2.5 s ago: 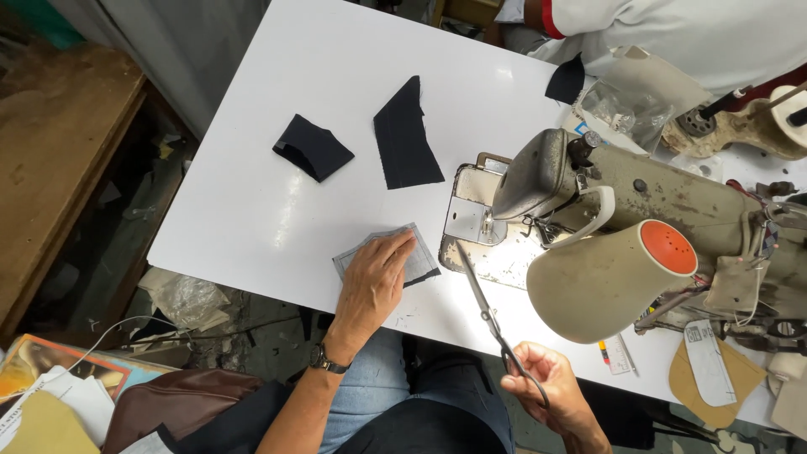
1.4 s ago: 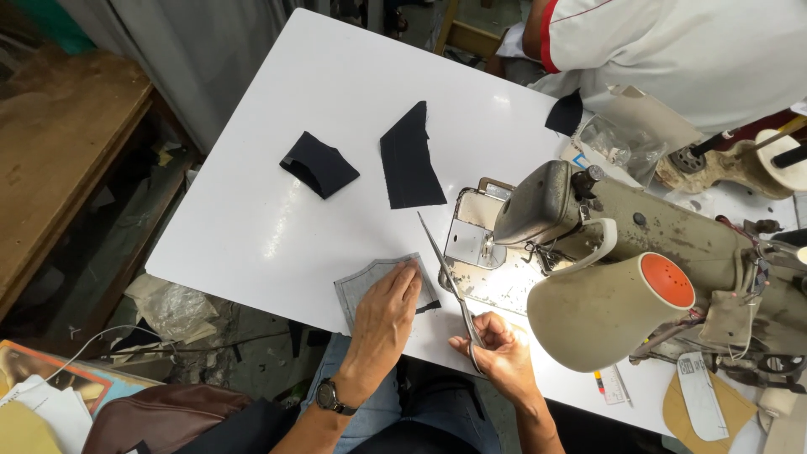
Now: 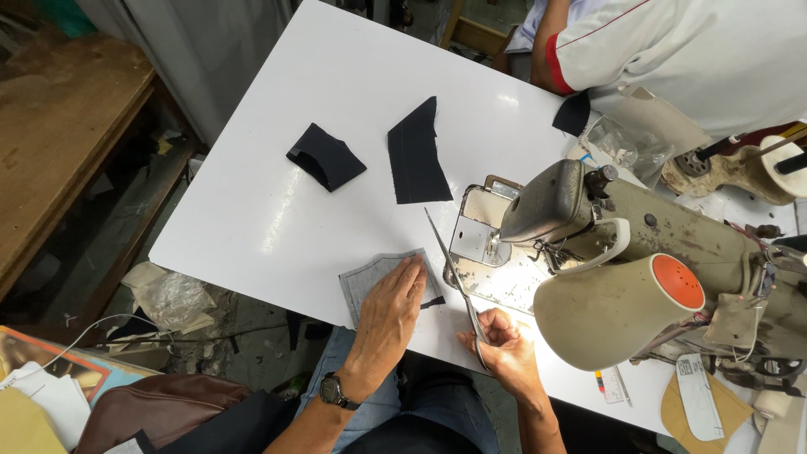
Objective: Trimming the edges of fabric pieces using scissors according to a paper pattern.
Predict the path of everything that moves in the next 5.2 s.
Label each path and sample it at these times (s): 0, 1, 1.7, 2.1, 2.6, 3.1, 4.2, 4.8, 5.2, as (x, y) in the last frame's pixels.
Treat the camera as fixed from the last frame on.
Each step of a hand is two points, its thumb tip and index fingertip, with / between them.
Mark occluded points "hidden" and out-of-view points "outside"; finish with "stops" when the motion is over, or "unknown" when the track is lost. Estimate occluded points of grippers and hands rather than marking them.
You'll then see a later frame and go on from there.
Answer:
left hand: (406, 294)/(422, 266) (424, 279)/(436, 259) (420, 281)/(437, 260) stops

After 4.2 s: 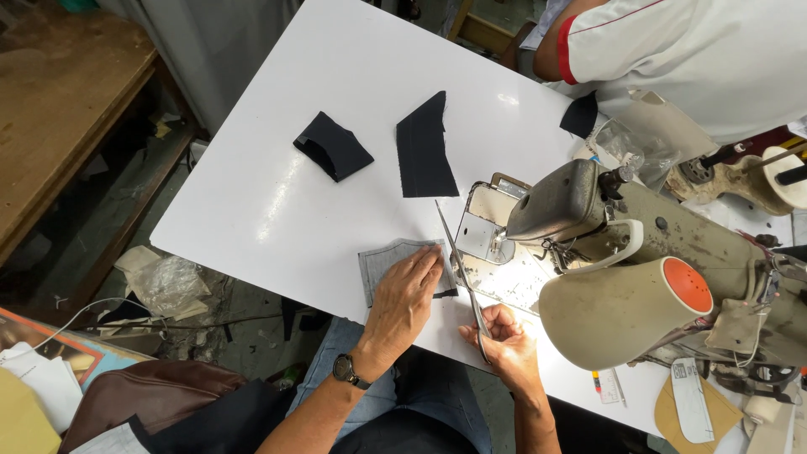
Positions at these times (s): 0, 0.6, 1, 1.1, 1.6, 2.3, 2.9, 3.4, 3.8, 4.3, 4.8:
large metal tailor's scissors: (469, 288) (469, 288) (470, 289) (470, 289) (469, 288) (467, 262) (463, 293) (470, 248) (457, 286) (459, 276) (465, 279)
small dark fabric piece with grey pattern backing: (406, 271) (406, 273) (407, 273) (407, 273) (406, 274) (398, 268) (358, 251) (363, 254) (369, 259) stops
left hand: (422, 277)/(442, 257) (422, 279)/(442, 257) (424, 278)/(442, 259) (423, 279)/(442, 260) (422, 279)/(442, 259) (422, 272)/(433, 254) (382, 249)/(393, 234) (386, 260)/(399, 237) (400, 261)/(403, 245) (399, 260)/(403, 249) (398, 264)/(403, 254)
right hand: (463, 331)/(482, 330) (464, 333)/(482, 331) (463, 332)/(482, 331) (464, 332)/(482, 329) (463, 332)/(482, 331) (458, 306)/(474, 308) (457, 339)/(475, 341) (463, 313)/(476, 321) (453, 341)/(472, 337) (458, 332)/(476, 330) (467, 335)/(480, 334)

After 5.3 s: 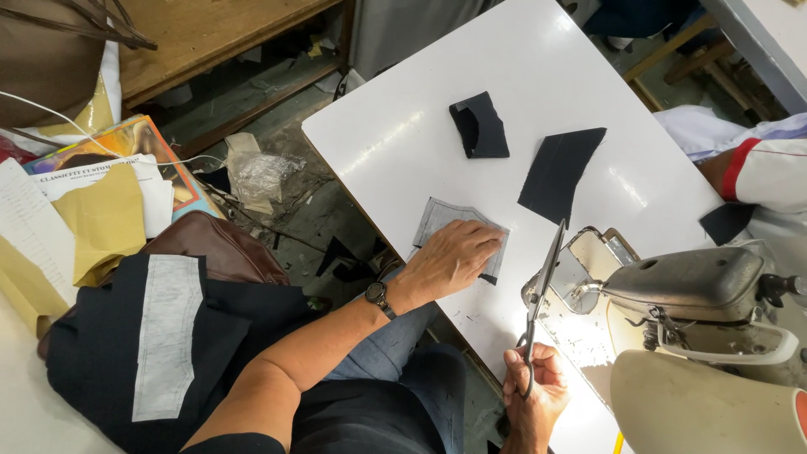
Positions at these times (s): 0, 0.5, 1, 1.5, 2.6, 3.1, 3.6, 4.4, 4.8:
large metal tailor's scissors: (536, 303) (536, 298) (524, 354) (503, 420) (493, 394) (492, 395) (491, 394) (500, 380) (493, 381)
small dark fabric piece with grey pattern backing: (460, 240) (462, 237) (472, 254) (476, 276) stops
left hand: (486, 253)/(496, 246) (489, 252)/(501, 244) (500, 269)/(508, 267) (503, 292)/(511, 286) stops
right hand: (511, 352)/(523, 359) (515, 348)/(528, 353) (517, 416)/(522, 404) outside outside/(485, 444) outside/(484, 446) outside/(485, 450) (481, 434)/(492, 427) (474, 441)/(485, 433)

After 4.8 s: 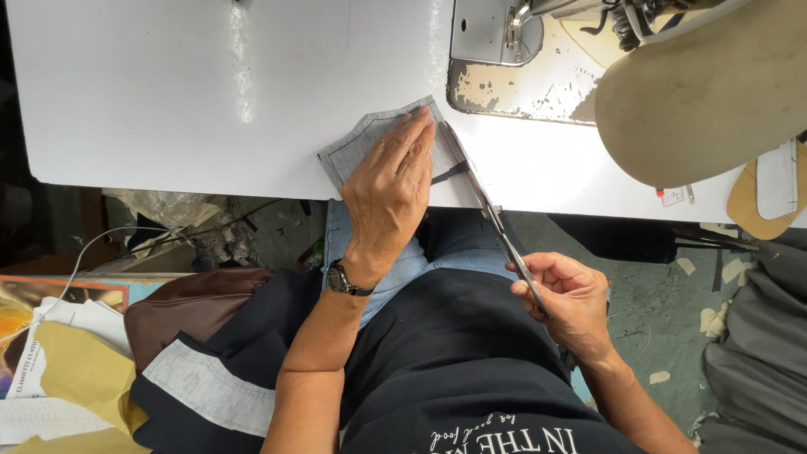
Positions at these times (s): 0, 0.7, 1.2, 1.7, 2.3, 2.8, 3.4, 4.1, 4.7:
large metal tailor's scissors: (493, 217) (483, 199) (480, 189) (478, 187) (480, 193) (474, 203) (466, 186) (532, 198) (512, 209)
small dark fabric piece with grey pattern backing: (391, 153) (391, 154) (392, 151) (391, 153) (384, 154) (384, 163) (383, 161) (338, 139) (359, 129)
left hand: (423, 141)/(433, 126) (424, 142)/(432, 128) (422, 143)/(430, 129) (422, 143)/(430, 131) (417, 146)/(429, 136) (413, 152)/(426, 139) (412, 152)/(425, 140) (504, 176)/(469, 100) (430, 182)/(399, 183)
right hand: (511, 285)/(517, 266) (502, 270)/(510, 251) (496, 257)/(504, 239) (495, 254)/(504, 239) (503, 256)/(506, 249) (509, 258)/(500, 253) (482, 249)/(488, 240) (541, 280)/(538, 266) (533, 286)/(530, 275)

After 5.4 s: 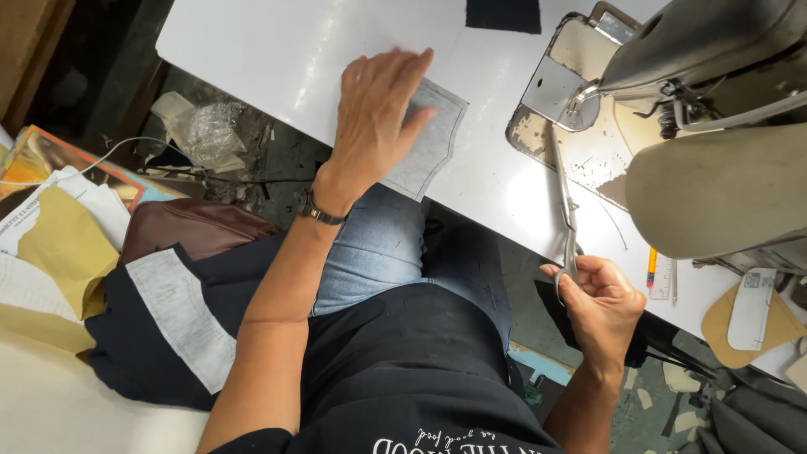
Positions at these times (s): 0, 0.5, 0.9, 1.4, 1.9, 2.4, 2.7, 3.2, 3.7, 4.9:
large metal tailor's scissors: (569, 221) (614, 196) stops
small dark fabric piece with grey pattern backing: (422, 136) (423, 157) (479, 173) (473, 159) (479, 158) (480, 155) (483, 154) (478, 156) (483, 155) (483, 189)
left hand: (430, 110)/(426, 60) (431, 126)/(421, 111) (473, 157)/(452, 139) (469, 184)/(473, 159) (470, 189)/(471, 172) (480, 188)/(479, 164) (485, 191)/(485, 158) (486, 186)/(479, 179) (489, 188)/(487, 184) (472, 174)/(475, 133)
right hand: (560, 272)/(570, 265) (610, 253)/(625, 234) (483, 245)/(539, 185) (510, 170)/(545, 139) (487, 192)/(545, 134) (490, 190)/(538, 139) (491, 191)/(537, 143) (498, 188)/(539, 144) (508, 176)/(546, 147) (502, 194)/(538, 156)

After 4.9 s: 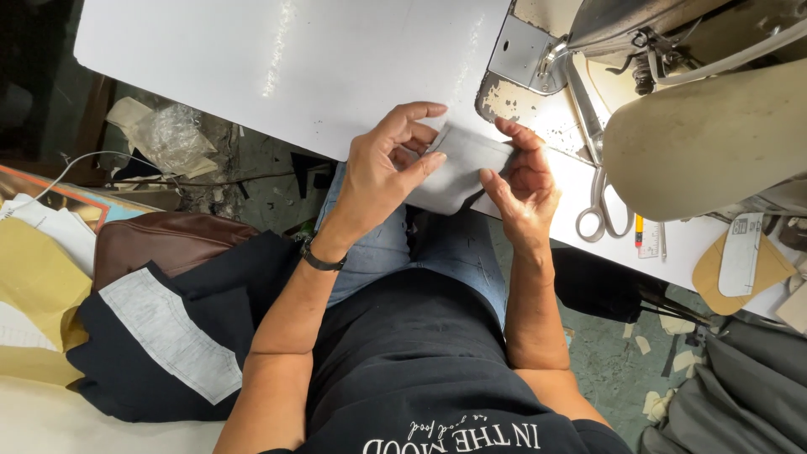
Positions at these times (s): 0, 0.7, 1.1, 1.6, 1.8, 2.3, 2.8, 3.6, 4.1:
small dark fabric piece with grey pattern backing: (459, 168) (447, 153) (443, 166) (443, 167) (442, 165) (438, 157) stops
left hand: (443, 155)/(440, 110) (431, 133)/(430, 117) (433, 133)/(435, 124) (439, 138)/(440, 133) (433, 136)/(429, 133) (418, 127)/(412, 133) stops
right hand: (479, 171)/(511, 126) (459, 175)/(494, 121) (460, 181)/(484, 137) (459, 178)/(473, 153) (468, 175)/(481, 152) (475, 162)/(494, 135) stops

